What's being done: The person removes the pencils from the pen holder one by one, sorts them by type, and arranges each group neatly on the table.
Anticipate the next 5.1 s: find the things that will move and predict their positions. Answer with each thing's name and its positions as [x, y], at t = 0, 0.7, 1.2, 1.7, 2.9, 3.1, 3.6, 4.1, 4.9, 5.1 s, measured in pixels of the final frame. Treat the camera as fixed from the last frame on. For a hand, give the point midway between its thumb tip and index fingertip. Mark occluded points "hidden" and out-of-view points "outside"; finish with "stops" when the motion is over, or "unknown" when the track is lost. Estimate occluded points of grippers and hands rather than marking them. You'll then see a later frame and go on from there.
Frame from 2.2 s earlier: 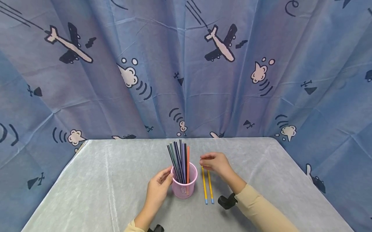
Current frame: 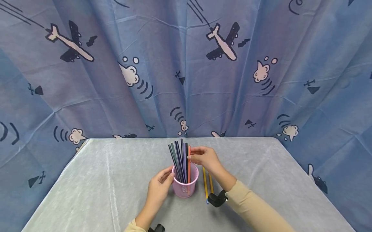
orange pencil with yellow eraser: [189, 168] [190, 168] [191, 167] [193, 162] [203, 152] [208, 151] [215, 155] [217, 159] [220, 164] [220, 166]
right hand: [195, 153] [196, 153] [198, 150] [201, 144] [213, 135] [216, 133] [223, 137] [226, 141] [227, 146] [226, 147]

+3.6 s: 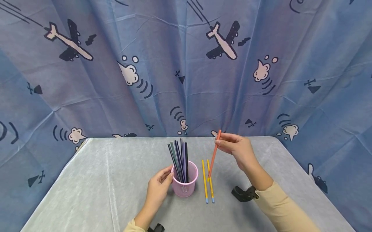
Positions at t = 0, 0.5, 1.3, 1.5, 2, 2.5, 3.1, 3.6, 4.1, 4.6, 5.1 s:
orange pencil with yellow eraser: [214, 155] [217, 159] [220, 164] [220, 166] [220, 171] [219, 173] [218, 176] [216, 179] [216, 180] stops
right hand: [223, 137] [225, 140] [226, 146] [226, 147] [224, 152] [223, 156] [220, 159] [219, 162] [218, 165] [218, 166] [219, 156]

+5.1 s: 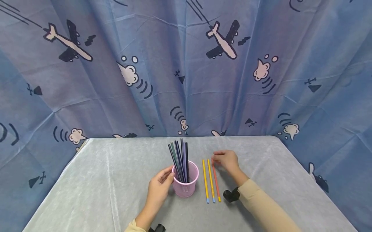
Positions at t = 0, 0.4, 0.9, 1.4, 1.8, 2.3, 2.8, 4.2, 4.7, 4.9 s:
black pencil with silver end: [187, 166] [187, 166] [187, 166] [187, 166] [187, 166] [188, 166] [187, 165] [204, 149] [216, 150] [219, 153]
right hand: [219, 155] [211, 152] [204, 152] [197, 153] [195, 152] [193, 153] [194, 151] [214, 134] [225, 135] [229, 137]

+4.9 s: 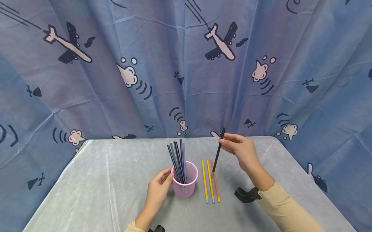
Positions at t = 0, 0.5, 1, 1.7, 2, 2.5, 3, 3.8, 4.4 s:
black pencil with silver end: [218, 153] [222, 163] [223, 170] [222, 176] [222, 177] [221, 179] stops
right hand: [228, 138] [229, 145] [228, 152] [225, 159] [225, 161] [224, 164] [224, 166] [219, 156] [206, 153]

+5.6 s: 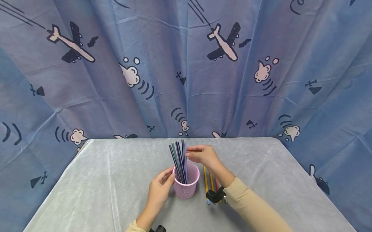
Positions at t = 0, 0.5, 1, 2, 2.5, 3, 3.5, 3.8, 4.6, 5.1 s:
lavender pencil with pink eraser: [186, 166] [186, 165] [191, 159] [213, 149] [221, 160] [226, 170] [228, 176] [228, 178] [227, 180] [226, 181]
right hand: [193, 151] [192, 151] [197, 144] [222, 134] [227, 143] [230, 153] [231, 160] [231, 162] [230, 165] [228, 167]

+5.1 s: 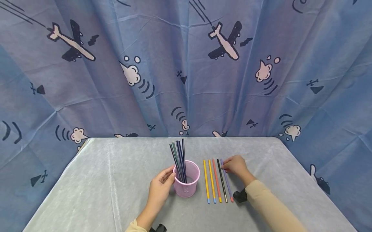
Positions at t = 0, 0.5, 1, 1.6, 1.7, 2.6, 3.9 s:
lavender pencil with pink eraser: [227, 180] [222, 164] stops
right hand: [228, 166] [226, 158] [214, 161] [205, 162] [204, 163] [202, 167] [203, 167]

